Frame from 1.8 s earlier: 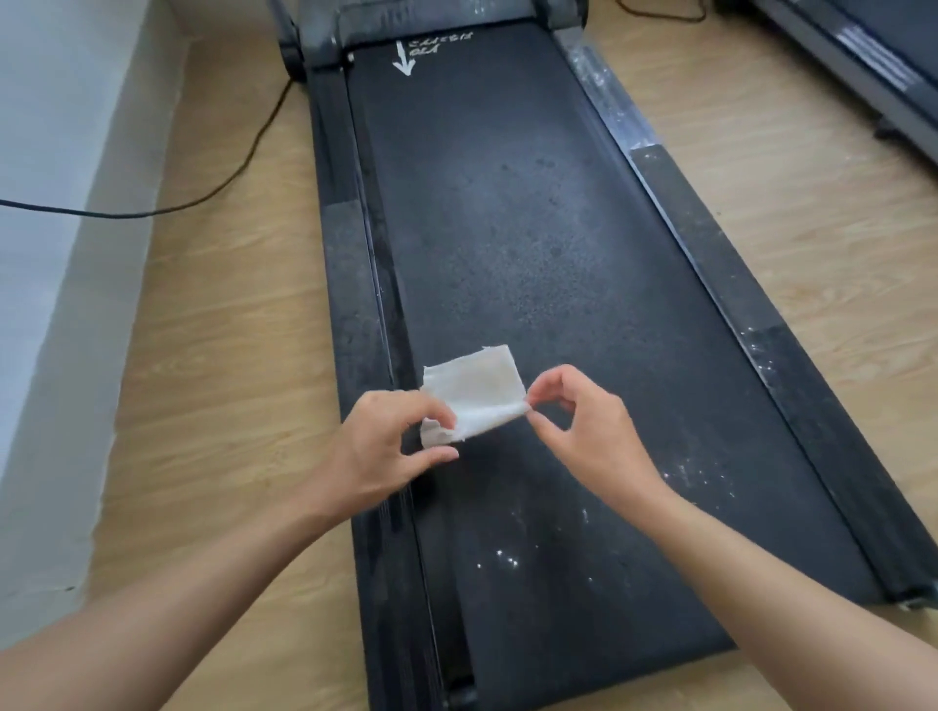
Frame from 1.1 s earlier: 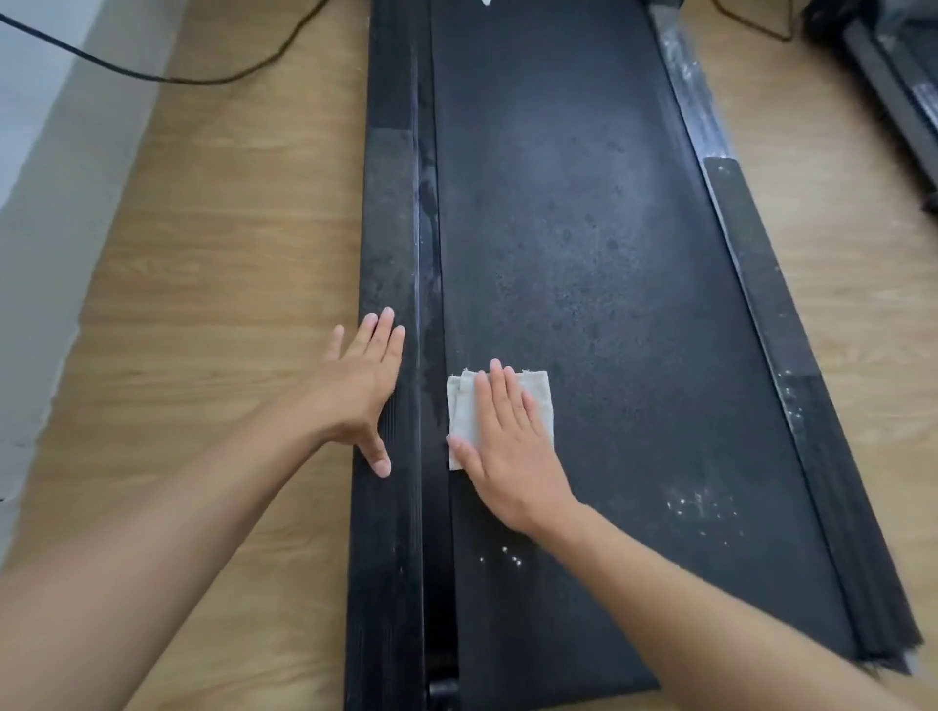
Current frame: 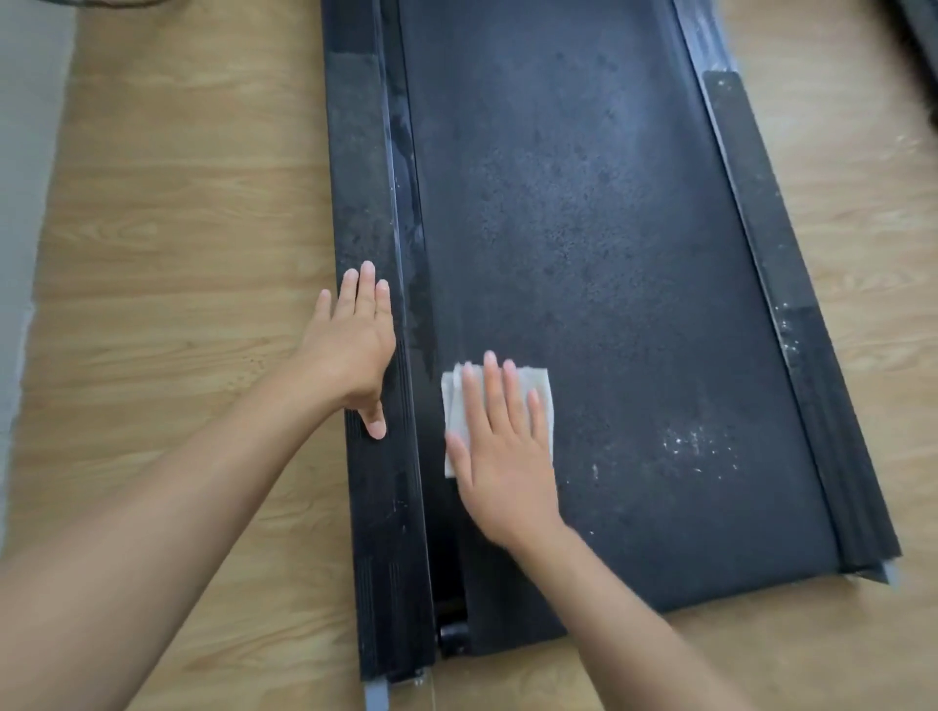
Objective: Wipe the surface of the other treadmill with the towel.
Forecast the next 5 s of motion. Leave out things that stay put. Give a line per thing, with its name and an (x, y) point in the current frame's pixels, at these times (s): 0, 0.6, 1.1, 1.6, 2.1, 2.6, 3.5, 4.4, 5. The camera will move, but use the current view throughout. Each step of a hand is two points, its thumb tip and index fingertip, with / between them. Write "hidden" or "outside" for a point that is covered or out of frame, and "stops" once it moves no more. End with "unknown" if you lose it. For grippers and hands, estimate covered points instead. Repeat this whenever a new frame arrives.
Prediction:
small white towel: (497, 418) (583, 520) (594, 312) (621, 345) (659, 499) (741, 552) (798, 550) (757, 515) (663, 245)
left hand: (383, 436)/(373, 270) (464, 496)/(463, 336) (510, 486)/(497, 338) (502, 484)/(493, 342) (503, 490)/(494, 344) (504, 489)/(495, 341) (503, 489)/(497, 342) (497, 487)/(494, 339) (526, 380)/(509, 256)
right hand: (461, 425)/(477, 367) (549, 527)/(572, 466) (563, 314)/(582, 267) (592, 338)/(613, 294) (624, 493)/(637, 442) (703, 553)/(724, 494) (752, 564)/(772, 504) (766, 506)/(747, 460) (696, 200)/(677, 194)

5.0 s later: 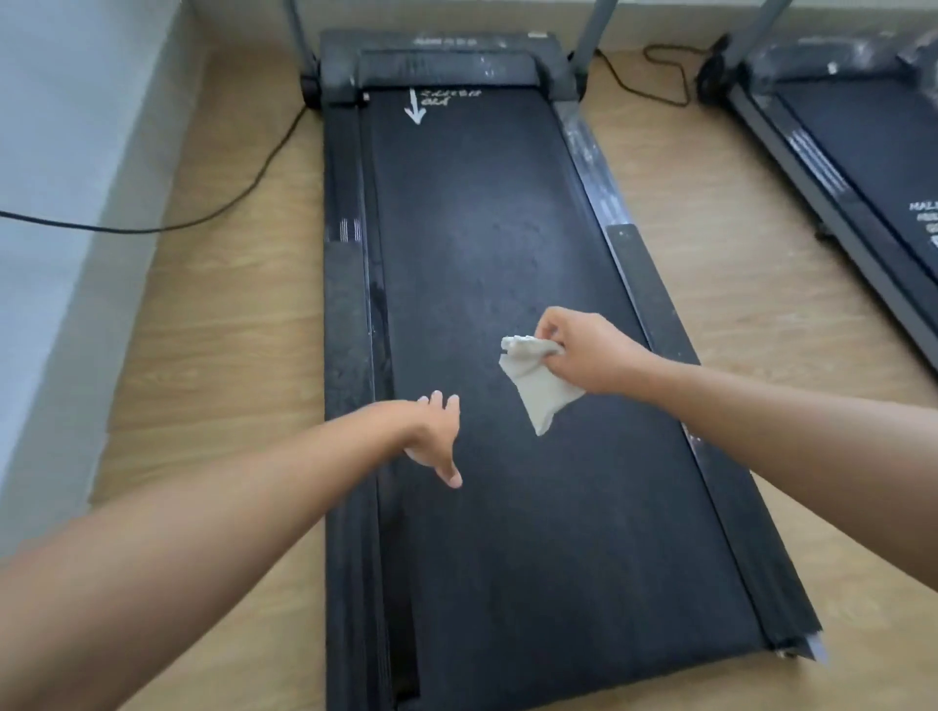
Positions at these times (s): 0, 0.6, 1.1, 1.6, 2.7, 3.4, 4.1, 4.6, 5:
small white towel: (539, 381) (424, 194) (381, 139) (389, 129) (387, 119) (384, 130) (401, 257) (394, 210) (413, 398)
left hand: (456, 481)/(447, 386) (378, 253)/(353, 213) (361, 188)/(349, 166) (362, 191)/(350, 164) (362, 187)/(349, 164) (359, 185)/(349, 164) (353, 185)/(347, 166) (352, 198)/(352, 174) (338, 357)/(339, 317)
right hand: (556, 351)/(545, 347) (434, 170)/(432, 183) (393, 162)/(378, 160) (376, 143)/(369, 125) (375, 125)/(379, 105) (369, 134)/(376, 122) (383, 270)/(387, 257) (377, 224)/(382, 208) (394, 421)/(395, 390)

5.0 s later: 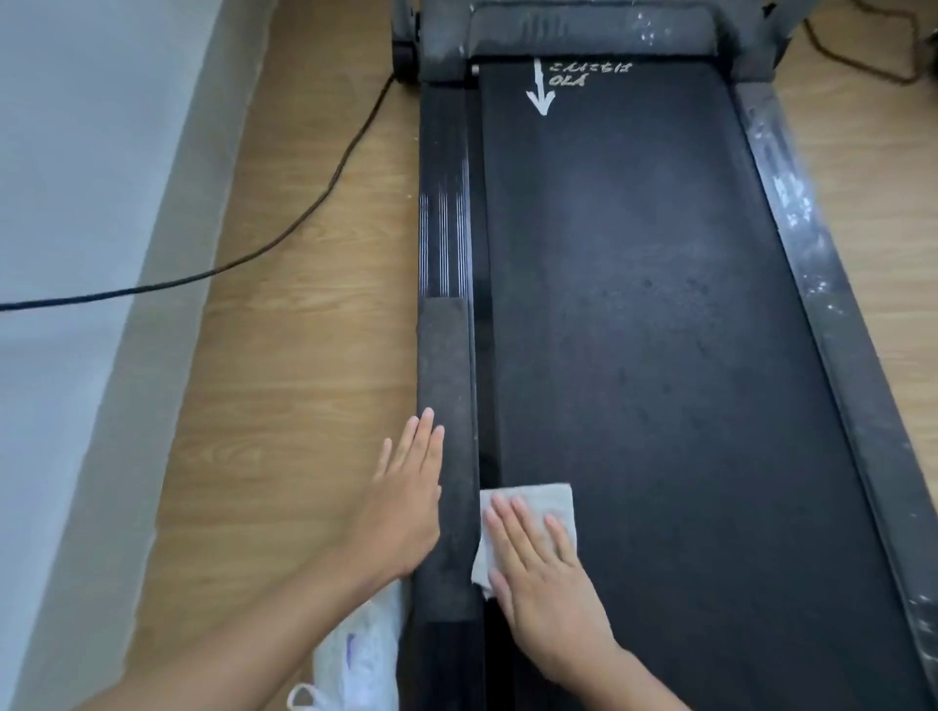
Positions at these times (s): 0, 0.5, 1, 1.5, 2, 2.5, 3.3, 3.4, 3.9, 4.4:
small white towel: (525, 534) (523, 528) (524, 548) outside (715, 477) (742, 305) (758, 85) (757, 83) (764, 108) (805, 244)
left hand: (433, 476)/(436, 416) (467, 603)/(448, 474) (460, 607)/(443, 478) (454, 595)/(447, 473) (557, 549)/(556, 444) (677, 307)/(693, 252) (687, 201)/(677, 156) stops
right hand: (501, 571)/(499, 514) (495, 571)/(499, 508) (499, 596)/(503, 532) outside (740, 504)/(736, 478) (759, 326)/(760, 310) (709, 89)/(759, 72) (714, 87)/(764, 67) (705, 108)/(767, 97) (731, 246)/(811, 238)

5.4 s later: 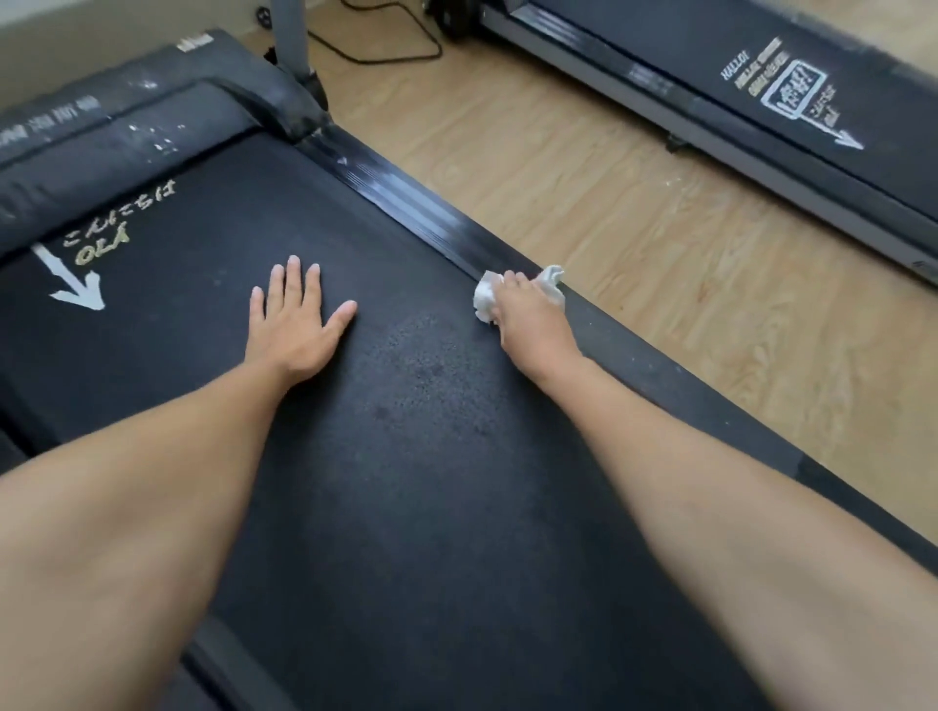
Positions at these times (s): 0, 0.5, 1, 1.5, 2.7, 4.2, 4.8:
small white towel: (514, 295) (748, 439) (814, 473) (929, 571) (854, 509) (908, 556) (909, 654)
left hand: (348, 303)/(308, 266) (676, 513)/(675, 424) (735, 696)/(730, 540) (729, 695)/(724, 538) (737, 705)/(819, 553) outside/(630, 637) outside/(794, 608)
right hand: (510, 317)/(502, 298) (784, 441)/(750, 428) (753, 525)/(769, 437) (916, 622)/(892, 554) (818, 531)/(830, 469) (890, 566)/(885, 506) (921, 629)/(873, 591)

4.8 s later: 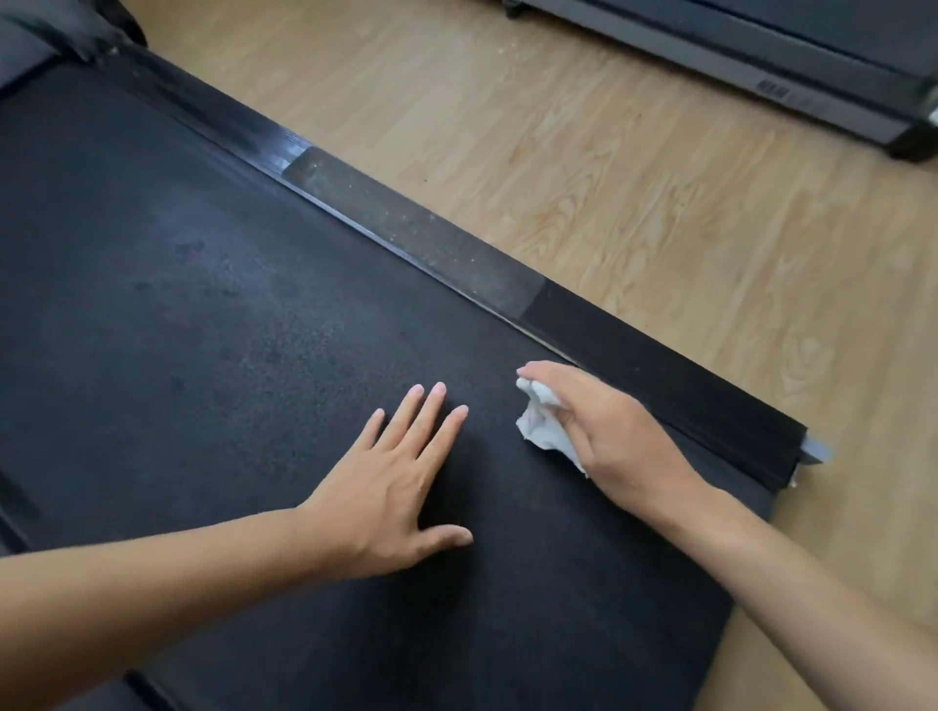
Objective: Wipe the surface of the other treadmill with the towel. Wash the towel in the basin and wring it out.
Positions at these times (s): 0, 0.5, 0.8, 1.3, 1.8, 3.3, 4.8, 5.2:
small white towel: (548, 421) (594, 454) (599, 466) hidden hidden hidden outside outside
left hand: (473, 523)/(460, 398) (480, 534)/(497, 399) (447, 500)/(488, 392) unknown
right hand: (557, 396)/(526, 370) (551, 513)/(568, 405) (609, 484)/(571, 417) unknown

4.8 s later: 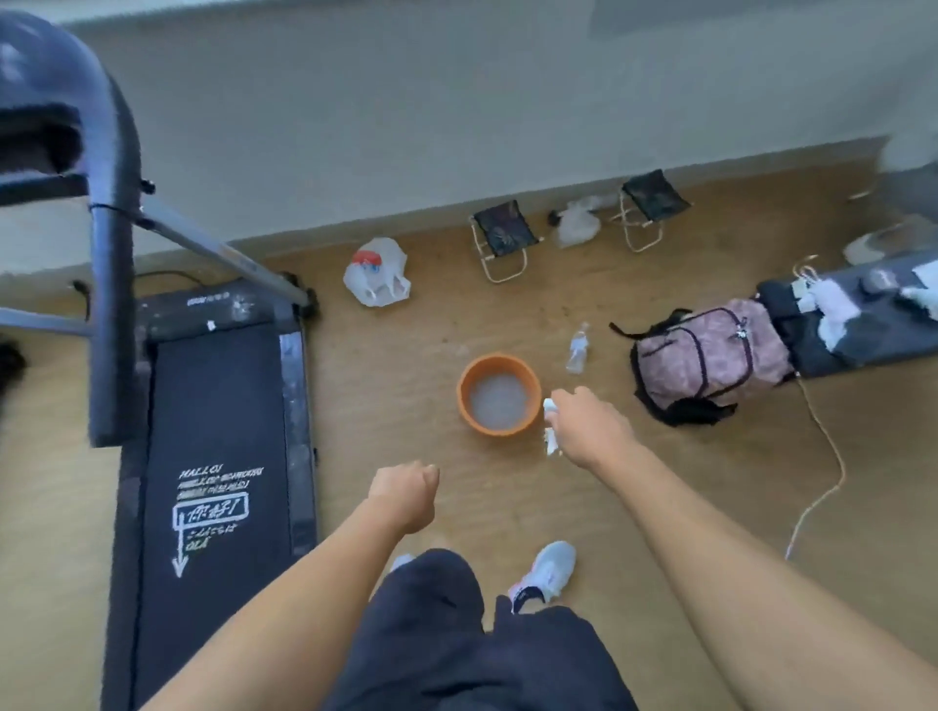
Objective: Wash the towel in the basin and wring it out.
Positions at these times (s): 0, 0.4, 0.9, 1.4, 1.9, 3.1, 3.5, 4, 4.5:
small white towel: (551, 425) (526, 350) (508, 386) (504, 405) (502, 405) (501, 388) (491, 393) stops
left hand: (417, 485)/(424, 480) (491, 390)/(491, 396) (492, 386)/(498, 394) (493, 395)/(494, 404) (487, 393)/(494, 395) (496, 384)/(500, 405) (486, 389)/(489, 403) (490, 397)/(497, 402) (485, 391)/(494, 392)
right hand: (562, 414)/(562, 410) (534, 327)/(532, 339) (516, 371)/(514, 374) (501, 403)/(505, 402) (489, 393)/(489, 392) (498, 373)/(502, 381) (493, 381)/(498, 385) (491, 396)/(493, 396) (484, 392)/(487, 397)

